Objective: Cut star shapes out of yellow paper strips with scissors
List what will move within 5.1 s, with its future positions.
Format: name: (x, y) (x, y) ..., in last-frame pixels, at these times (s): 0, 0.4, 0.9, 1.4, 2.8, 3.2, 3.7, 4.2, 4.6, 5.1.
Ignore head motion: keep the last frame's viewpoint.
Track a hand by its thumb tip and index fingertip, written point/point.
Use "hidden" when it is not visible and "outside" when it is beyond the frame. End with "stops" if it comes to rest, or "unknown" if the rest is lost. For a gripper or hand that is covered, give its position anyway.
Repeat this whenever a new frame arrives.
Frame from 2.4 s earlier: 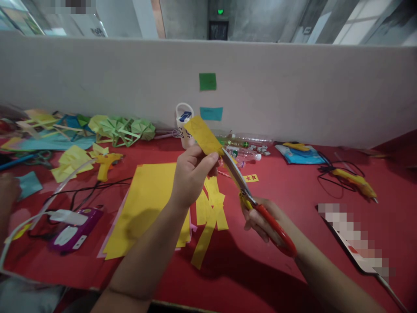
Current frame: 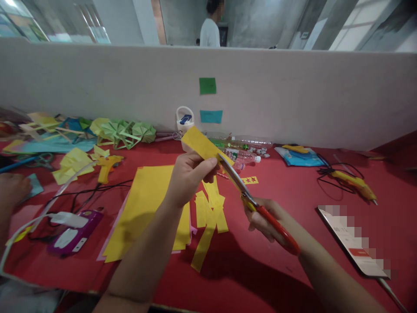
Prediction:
yellow paper strip with drawn stars: (211, 152) (214, 157) (216, 158) (216, 158) (214, 149) (215, 148) (219, 147) (221, 149) (220, 150) (220, 153)
left hand: (216, 161)/(216, 171) (219, 163)/(218, 173) (223, 162)/(219, 176) (222, 162)/(219, 175) (212, 158)/(208, 167) (217, 159)/(215, 166) (214, 159)/(210, 166) (213, 162)/(211, 167) (212, 162)/(209, 167) (212, 164)/(207, 168)
right hand: (240, 213)/(257, 221) (240, 217)/(256, 223) (248, 216)/(256, 225) (244, 213)/(252, 225) (241, 215)/(256, 224) (242, 212)/(251, 225) (238, 219)/(253, 225) stops

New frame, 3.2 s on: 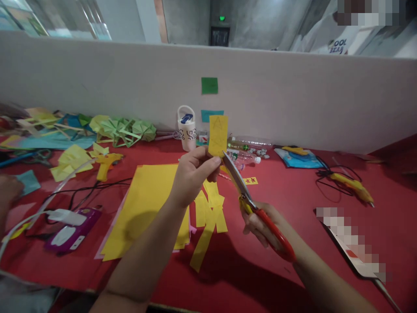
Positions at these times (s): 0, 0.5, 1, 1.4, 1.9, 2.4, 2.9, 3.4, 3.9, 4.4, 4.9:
left hand: (219, 159)/(216, 166) (216, 159)/(212, 166) (215, 162)/(213, 167) (214, 162)/(211, 166) (213, 164)/(208, 168) (213, 164)/(208, 168) (215, 164)/(210, 172) (219, 166)/(218, 171) (220, 166)/(219, 171) (220, 165)/(218, 171) (217, 164)/(213, 173)
right hand: (243, 212)/(251, 225) (238, 219)/(253, 225) (242, 222)/(254, 227) (242, 218)/(257, 228) (241, 219)/(256, 228) (242, 218)/(257, 227) (240, 218)/(256, 226) (242, 220)/(254, 225) (240, 217)/(254, 226) stops

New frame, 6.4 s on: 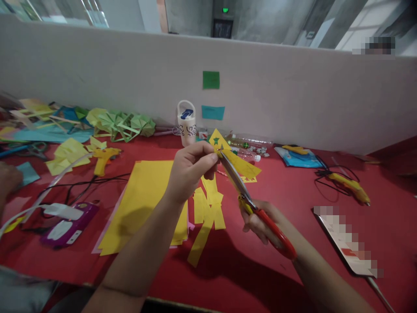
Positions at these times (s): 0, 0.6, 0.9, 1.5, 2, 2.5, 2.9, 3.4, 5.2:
red-handled scissors: (251, 205) (251, 206) (251, 205) (251, 206) (251, 207) (252, 208) (251, 208) (251, 208) (296, 165)
yellow paper strip with drawn stars: (235, 160) (235, 160) (234, 160) (234, 162) (237, 153) (239, 152) (238, 151) (236, 150) (265, 183)
left hand: (217, 158)/(214, 163) (216, 157)/(213, 163) (216, 156)/(213, 164) (214, 156)/(213, 164) (217, 159)/(215, 171) (217, 161)/(210, 175) stops
right hand: (238, 215)/(250, 224) (238, 215)/(251, 225) (236, 216)/(250, 224) (237, 215)/(254, 224) (235, 219)/(252, 224) (244, 218)/(254, 225) (245, 217)/(252, 227) (241, 217)/(251, 227) (272, 180)/(279, 178)

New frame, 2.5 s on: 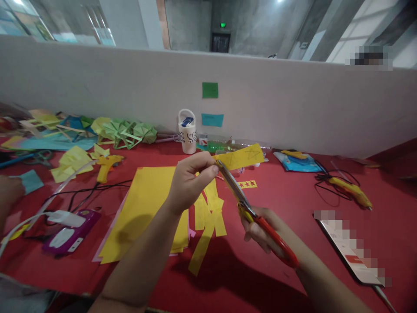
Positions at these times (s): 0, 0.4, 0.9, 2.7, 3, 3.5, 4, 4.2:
red-handled scissors: (251, 213) (250, 213) (251, 213) (293, 170) (295, 169) (266, 177) (273, 173) (277, 174)
yellow paper strip with drawn stars: (237, 159) (237, 158) (234, 157) (264, 188) (254, 179) (243, 186) (247, 178) (246, 184)
right hand: (244, 223)/(255, 230) (245, 222)/(253, 233) (241, 223)/(251, 233) (271, 185)/(278, 183) (269, 182)/(277, 184) (252, 188)/(257, 193) (249, 186)/(252, 190) (254, 187)/(256, 190)

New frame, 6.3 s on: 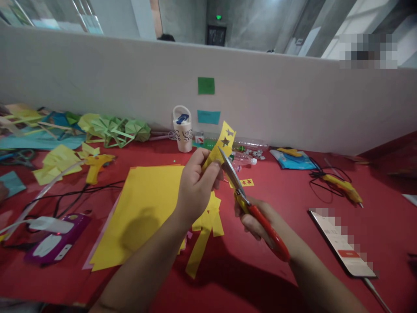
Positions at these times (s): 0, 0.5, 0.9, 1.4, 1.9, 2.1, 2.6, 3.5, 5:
yellow paper strip with drawn stars: (220, 150) (221, 150) (222, 150) (222, 149) (222, 150) (221, 150) (215, 155) (212, 159) (215, 147)
left hand: (219, 160)/(216, 168) (221, 162)/(218, 169) (222, 162)/(218, 170) (221, 163)/(218, 170) (222, 163)/(219, 169) (220, 163)/(218, 170) (216, 168)/(213, 185) (221, 172)/(218, 190) (212, 158)/(207, 160)
right hand: (232, 215)/(243, 219) (237, 210)/(242, 221) (237, 211)/(240, 222) (239, 211)/(242, 222) (238, 210)/(245, 222) (237, 210)/(244, 222) (241, 214)/(247, 222) (240, 216)/(243, 225) (232, 211)/(243, 222)

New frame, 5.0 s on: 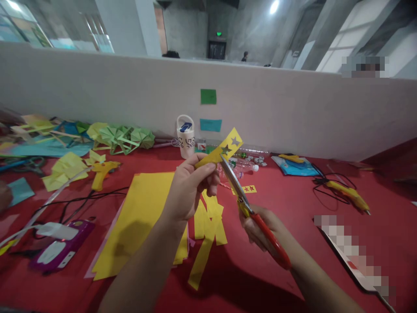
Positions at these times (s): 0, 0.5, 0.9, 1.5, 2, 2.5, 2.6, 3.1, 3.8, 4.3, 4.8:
yellow paper strip with drawn stars: (218, 154) (218, 157) (221, 161) (219, 163) (216, 164) (215, 164) (215, 164) (215, 164) (218, 156) (221, 159) (218, 163)
left hand: (216, 165)/(211, 166) (213, 164)/(209, 169) (213, 166)/(210, 169) (212, 168)/(207, 173) (210, 169)/(206, 176) (210, 169)/(204, 177) (210, 169)/(204, 177) (211, 167)/(205, 174) (211, 168)/(210, 178) stops
right hand: (236, 217)/(247, 228) (236, 219)/(249, 228) (242, 223)/(251, 230) (241, 222)/(253, 231) (237, 223)/(254, 231) (238, 222)/(253, 231) (238, 222)/(254, 231) (235, 222)/(254, 231) (240, 224)/(251, 230) (239, 225)/(247, 233) (243, 222)/(247, 234)

